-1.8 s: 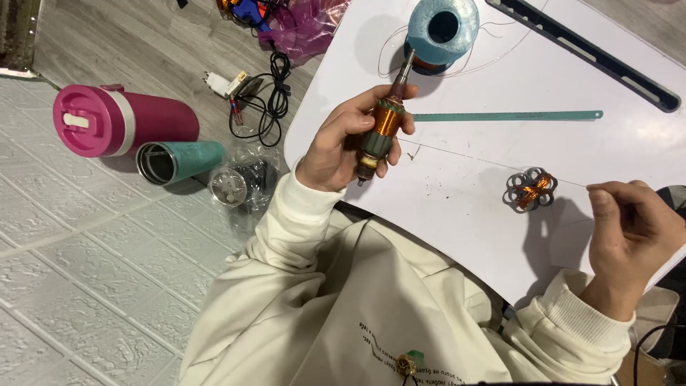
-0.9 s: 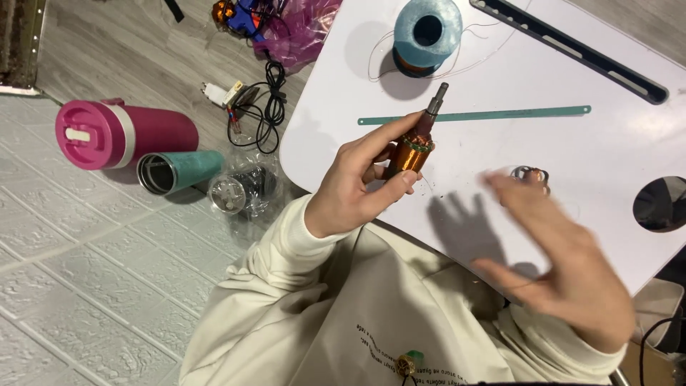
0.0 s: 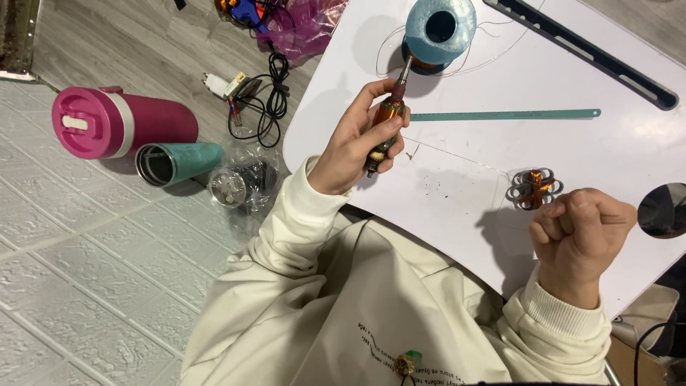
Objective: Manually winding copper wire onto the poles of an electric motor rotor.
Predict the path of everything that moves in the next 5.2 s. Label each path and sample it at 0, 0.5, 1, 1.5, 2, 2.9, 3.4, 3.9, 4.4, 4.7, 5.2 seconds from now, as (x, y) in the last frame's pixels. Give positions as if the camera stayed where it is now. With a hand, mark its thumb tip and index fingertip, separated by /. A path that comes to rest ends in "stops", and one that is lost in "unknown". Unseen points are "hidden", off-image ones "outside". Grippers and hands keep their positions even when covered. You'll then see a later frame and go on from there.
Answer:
copper-wound motor rotor: (389, 118) (365, 113) (378, 125) (391, 144) (397, 163) (392, 159) (399, 163) (401, 165) (404, 166) (399, 164) (420, 171)
thin copper wire strand: (472, 161) (475, 159) (500, 171) (510, 187) (505, 194) (501, 191) (506, 191) (505, 191) (505, 193) (502, 188) (563, 146)
left hand: (397, 125)/(401, 84) (382, 113)/(391, 83) (374, 113)/(403, 94) (381, 157)/(415, 107) (378, 188)/(407, 122) (390, 182)/(410, 121) (383, 190)/(416, 121) (380, 195)/(418, 125) (385, 194)/(423, 125) (402, 185)/(420, 123) (431, 195)/(450, 131)
right hand: (581, 192)/(559, 218) (622, 195)/(601, 226) (638, 203)/(615, 219) (662, 216)/(642, 239) (657, 212)/(637, 237) (640, 212)/(629, 218) (639, 209)/(628, 217) (643, 210)/(632, 218) (639, 210)/(629, 219) (630, 209)/(621, 215) (647, 242)/outside

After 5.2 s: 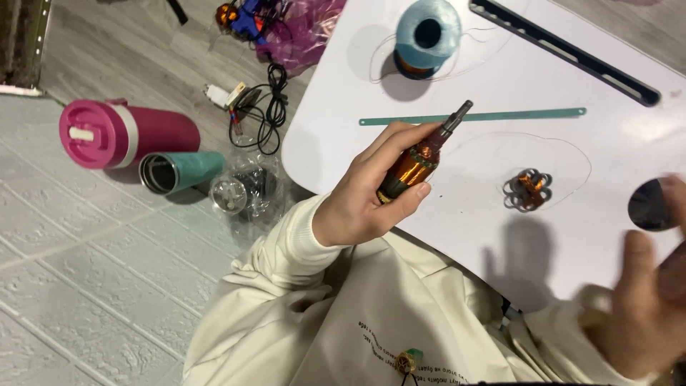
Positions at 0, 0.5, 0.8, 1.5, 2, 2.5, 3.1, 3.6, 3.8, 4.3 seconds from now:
copper-wound motor rotor: (413, 167) (348, 143) (256, 116) (326, 151) (301, 152) (318, 152) (336, 148) (362, 148) (367, 154) (357, 152)
thin copper wire strand: (547, 138) (429, 178) (360, 122) (538, 129) (516, 147) (369, 169) (398, 164) (432, 140) (599, 168) (532, 146)
left hand: (424, 191)/(440, 128) (371, 160)/(364, 100) (280, 124)/(253, 62) (346, 173)/(344, 93) (325, 172)/(321, 91) (341, 172)/(340, 94) (355, 169)/(360, 96) (377, 161)/(385, 92) (380, 169)/(391, 99) (368, 177)/(383, 103)
right hand: (633, 231)/(674, 198) (470, 210)/(475, 205) (513, 200)/(531, 190) (387, 183)/(388, 154) (344, 181)/(348, 170) (380, 181)/(388, 169) (430, 158)/(430, 158) (417, 161)/(416, 161) (406, 165)/(405, 165) (384, 164)/(388, 164)

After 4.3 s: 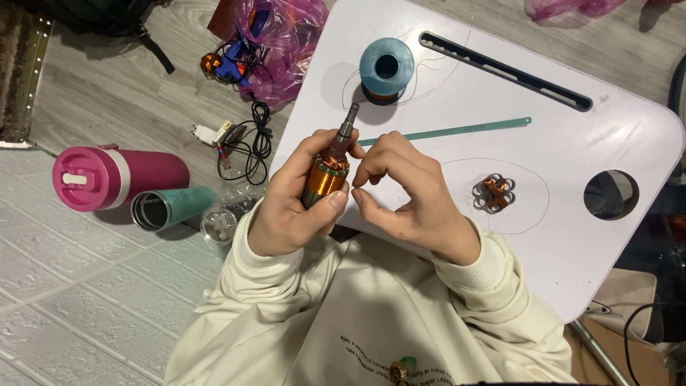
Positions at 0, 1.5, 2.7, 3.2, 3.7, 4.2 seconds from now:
copper-wound motor rotor: (327, 177) (296, 178) (316, 170) (319, 172) (309, 171) (316, 170)
thin copper wire strand: (472, 160) (429, 179) (344, 188) (346, 191) (353, 189) (375, 188)
left hand: (339, 198)/(346, 134) (302, 194)/(317, 138) (323, 189)/(336, 129) (327, 192)/(335, 131) (317, 193)/(332, 130) (323, 191)/(339, 127)
right hand: (352, 185)/(354, 185) (330, 203)/(334, 194) (351, 195)/(354, 188) (350, 200)/(352, 192) (373, 196)/(375, 192) (412, 195)/(411, 191)

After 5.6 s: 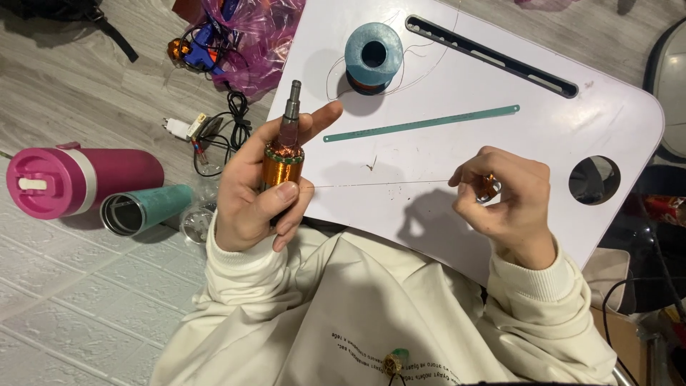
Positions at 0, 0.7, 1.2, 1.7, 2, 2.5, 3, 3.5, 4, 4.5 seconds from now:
copper-wound motor rotor: (282, 167) (272, 162) (257, 160) (208, 161) (201, 162) (193, 162) (193, 161) (201, 155) (210, 148) (195, 143)
thin copper wire strand: (386, 183) (386, 183) (374, 193) (321, 165) (308, 150) (310, 154) (313, 179) (322, 183) (342, 182) (349, 182)
left hand: (294, 188)/(306, 115) (285, 181)/(294, 110) (272, 181)/(279, 111) (224, 179)/(224, 109) (218, 180)/(215, 111) (211, 181)/(208, 111) (210, 179)/(207, 109) (218, 172)/(215, 104) (225, 166)/(223, 98) (208, 160)/(206, 95)
right hand: (464, 191)/(462, 186) (481, 196)/(485, 191) (452, 204)/(454, 181) (390, 210)/(389, 147) (377, 186)/(361, 147) (367, 158)/(361, 152) (386, 195)/(385, 188) (396, 205)/(406, 200) (432, 203)/(435, 203) (463, 207)/(463, 206)

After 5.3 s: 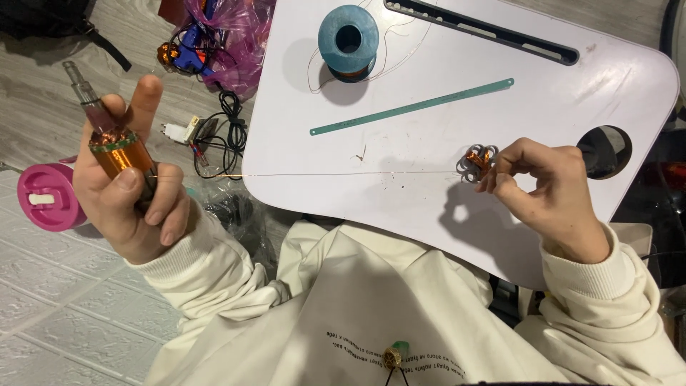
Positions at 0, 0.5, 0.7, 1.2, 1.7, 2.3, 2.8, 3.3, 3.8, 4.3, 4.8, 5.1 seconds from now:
copper-wound motor rotor: (121, 154) (131, 155) (151, 150) (162, 162) (134, 169) (125, 176) (103, 184) (75, 200) (16, 219) (32, 216) (255, 179) (313, 186)
thin copper wire strand: (332, 173) (346, 175) (357, 171) (380, 170) (375, 163) (374, 166) (373, 161) (371, 159) (358, 156) (351, 166) (352, 178) (441, 166)
left hand: (133, 170)/(112, 101) (146, 171)/(125, 102) (166, 168)/(152, 100) (175, 179)/(165, 107) (144, 185)/(130, 115) (135, 191)/(116, 116) (116, 200)/(88, 124) (85, 224)/(54, 142) (30, 247)/outside (42, 235)/outside (281, 189)/(262, 121) (327, 203)/(327, 132)
right hand: (500, 184)/(497, 179) (529, 186)/(530, 186) (544, 184)/(543, 182) (580, 162)/(583, 164) (579, 144)/(584, 152) (568, 144)/(573, 154) (574, 133)/(579, 141) (572, 121)/(572, 129) (560, 110)/(563, 118) (539, 115)/(540, 106) (400, 197)/(402, 179) (344, 215)/(344, 201)

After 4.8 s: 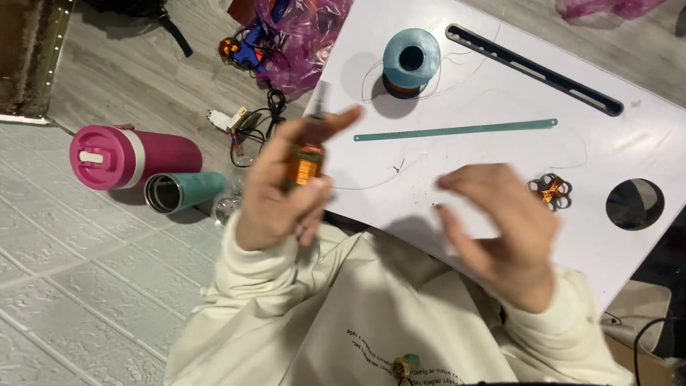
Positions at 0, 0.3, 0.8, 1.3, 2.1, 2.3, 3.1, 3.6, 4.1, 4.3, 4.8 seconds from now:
copper-wound motor rotor: (305, 165) (359, 180) (378, 183) (379, 186) (383, 189) (386, 192) (410, 190) (420, 187) (417, 196) stops
thin copper wire strand: (397, 178) (487, 178) (484, 188) (499, 176) (510, 153) (417, 224) (440, 225) (443, 219) (444, 223) (448, 225) (475, 230)
left hand: (325, 180)/(324, 112) (368, 199)/(381, 131) (386, 201)/(403, 136) (389, 203)/(402, 141) (387, 210)/(412, 146) (389, 212)/(416, 147) (415, 210)/(434, 147) (421, 199)/(434, 153) (429, 223)/(438, 162) (433, 229)/(443, 167) (442, 225)/(442, 166)
right hand: (435, 205)/(442, 187) (378, 214)/(383, 200) (393, 211)/(399, 200) (389, 213)/(396, 201) (421, 222)/(430, 216) (433, 230)/(441, 223) (454, 232)/(464, 226) (470, 225)/(464, 222) (461, 233)/(465, 225) (463, 234)/(467, 226) (451, 240)/(468, 205)

